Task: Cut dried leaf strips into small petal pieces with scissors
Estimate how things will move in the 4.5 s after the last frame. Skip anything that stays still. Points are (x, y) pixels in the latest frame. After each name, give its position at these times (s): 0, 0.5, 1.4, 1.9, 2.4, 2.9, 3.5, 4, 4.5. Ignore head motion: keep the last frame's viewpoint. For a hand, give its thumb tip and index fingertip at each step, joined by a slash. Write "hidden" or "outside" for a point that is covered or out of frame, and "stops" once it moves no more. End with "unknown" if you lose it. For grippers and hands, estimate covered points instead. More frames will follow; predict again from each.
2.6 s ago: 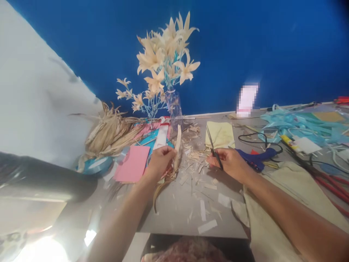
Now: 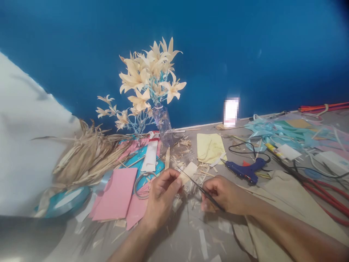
black-handled scissors: (202, 190) (207, 183) (208, 169) (210, 186) (205, 181) (206, 179) (212, 181) (209, 192) (221, 190)
long dried leaf strip: (181, 183) (191, 219) stops
small dried leaf petal piece: (190, 170) (178, 176) (189, 183) (197, 193) (197, 193) (199, 191) (198, 194) (199, 203) hidden
left hand: (182, 179)/(181, 185) (166, 164)/(171, 173) (189, 179)/(189, 185) (196, 196)/(197, 205) (191, 198)/(194, 205) (194, 193)/(197, 205) (194, 197)/(195, 210) (192, 204)/(193, 211) (191, 179)/(200, 198)
right hand: (200, 208)/(213, 208) (199, 196)/(212, 198) (200, 189)/(198, 175) (201, 192)/(201, 188) (203, 194)/(205, 193) (200, 194)/(200, 189) (200, 194)/(203, 191) (203, 200)/(204, 198) (207, 187)/(208, 185)

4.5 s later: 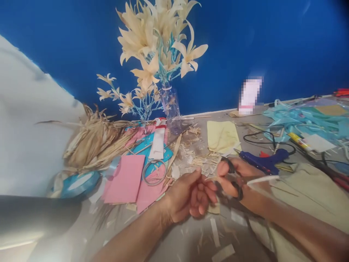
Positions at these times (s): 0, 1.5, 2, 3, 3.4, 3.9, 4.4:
black-handled scissors: (236, 182) (206, 183) (206, 184) (207, 185) (208, 184) (217, 170) (227, 172)
small dried leaf petal piece: hidden (188, 163) (189, 162) (188, 163) (188, 162) (199, 173) (213, 190)
left hand: (201, 168)/(211, 189) (195, 167)/(187, 173) (195, 168)/(188, 173) (195, 167)/(189, 173) (195, 167)/(188, 173) (202, 179)/(195, 180) (216, 186)/(210, 189)
right hand: (218, 178)/(220, 176) (201, 201)/(214, 201) (201, 204)/(218, 204) (203, 200)/(222, 204) (202, 198)/(221, 209) (206, 189)/(211, 185) (211, 189)/(216, 181)

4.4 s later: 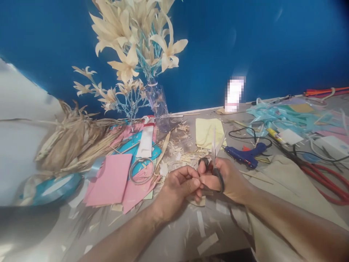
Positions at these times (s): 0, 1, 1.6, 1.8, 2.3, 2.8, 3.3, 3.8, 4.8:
black-handled scissors: (213, 165) (211, 166) (214, 162) (217, 156) (196, 174) (192, 182) (193, 184) (194, 182) (206, 167)
small dried leaf petal piece: (200, 183) (196, 178) (197, 186) (196, 176) (179, 165) (175, 163) (174, 165) (174, 166) (187, 168)
left hand: (202, 179)/(198, 183) (196, 177)/(192, 184) (194, 183)/(189, 189) (186, 174)/(190, 179) (179, 167)/(178, 170) (175, 166)/(171, 167) (175, 167)/(171, 168) (175, 169)/(171, 168) (189, 173)/(185, 176)
right hand: (197, 182)/(203, 175) (196, 183)/(201, 176) (199, 188)/(204, 179) (201, 179)/(205, 173) (195, 188)/(199, 192) (190, 200)/(201, 206) (190, 206)/(201, 209) (188, 200)/(200, 201) (199, 177)/(199, 186)

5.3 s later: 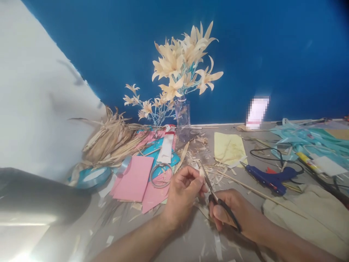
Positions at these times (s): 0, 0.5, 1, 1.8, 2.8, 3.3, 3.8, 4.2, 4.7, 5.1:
black-handled scissors: (214, 197) (213, 196) (215, 197) (228, 179) (219, 189) (239, 178) (214, 192) (212, 195) (215, 193) (215, 201)
small dried leaf petal piece: (201, 174) (200, 173) (201, 174) (204, 179) (206, 173) (214, 187) (200, 177) (199, 177) stops
left hand: (204, 177)/(200, 182) (203, 176)/(198, 181) (204, 177)/(198, 181) (207, 180)/(201, 183) (206, 176)/(201, 182) (216, 191)/(211, 190) (203, 183)/(200, 184) (201, 183)/(199, 184) (200, 180)/(197, 182) (197, 182)/(195, 180)
right hand: (215, 210)/(219, 225) (211, 209)/(223, 226) (211, 209)/(226, 227) (215, 197)/(220, 198) (212, 200)/(216, 205) (220, 191)/(223, 189) (212, 206)/(220, 218) (207, 213)/(219, 224) (213, 208)/(226, 226) (214, 222)/(228, 231)

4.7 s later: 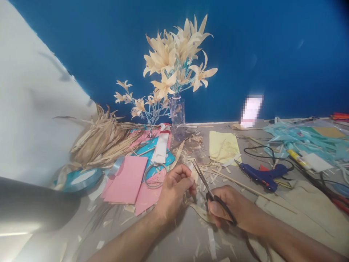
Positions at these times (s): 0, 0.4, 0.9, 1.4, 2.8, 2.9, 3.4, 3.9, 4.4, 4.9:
black-handled scissors: (209, 193) (210, 201) (210, 196) (210, 196) (209, 198) (209, 197) (226, 179) (224, 186) (229, 186) (230, 183)
small dried leaf petal piece: (193, 177) (192, 179) (191, 172) (192, 173) (190, 173) (191, 173) (201, 183) (209, 195) (211, 197) (212, 200)
left hand: (194, 180)/(192, 182) (192, 183)/(189, 180) (192, 176)/(189, 178) (194, 174)/(189, 175) (192, 175)/(188, 177) (192, 175)/(188, 177) (203, 185)/(199, 187) (213, 195)/(208, 197) (211, 193)/(210, 199) (208, 191)/(210, 200)
right hand: (208, 208)/(221, 225) (209, 222)/(223, 230) (208, 217)/(220, 225) (205, 217)/(222, 226) (205, 213)/(222, 228) (204, 213)/(222, 229) (208, 193)/(212, 190) (207, 200)/(216, 197) (209, 201)/(219, 198) (211, 206)/(222, 202)

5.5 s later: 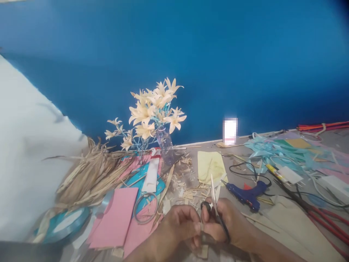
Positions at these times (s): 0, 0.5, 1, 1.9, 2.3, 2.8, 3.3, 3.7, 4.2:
black-handled scissors: (214, 208) (215, 185) (214, 189) (212, 190) (211, 190) (209, 194) (206, 200) (206, 204) (208, 208)
long dried leaf strip: (201, 252) (201, 252) (201, 252) (193, 240) (190, 241) (186, 242) (182, 243) (189, 241) (199, 239)
small dried leaf petal piece: (201, 226) (183, 161) hidden hidden hidden hidden hidden hidden hidden
left hand: (204, 226)/(198, 229) (186, 161)/(184, 163) (160, 199)/(159, 207) (187, 230)/(192, 230) (205, 236)/(206, 240) (180, 235)/(182, 240) (176, 241)/(181, 238) (172, 240)/(177, 245) (198, 230)/(194, 232)
right hand: (201, 233)/(208, 225) (206, 201)/(210, 200) (207, 203)/(210, 204) (204, 206)/(208, 205) (204, 208)/(209, 207) (203, 213)/(207, 210) (202, 220)/(206, 216) (201, 224)/(205, 221) (202, 239)/(200, 223)

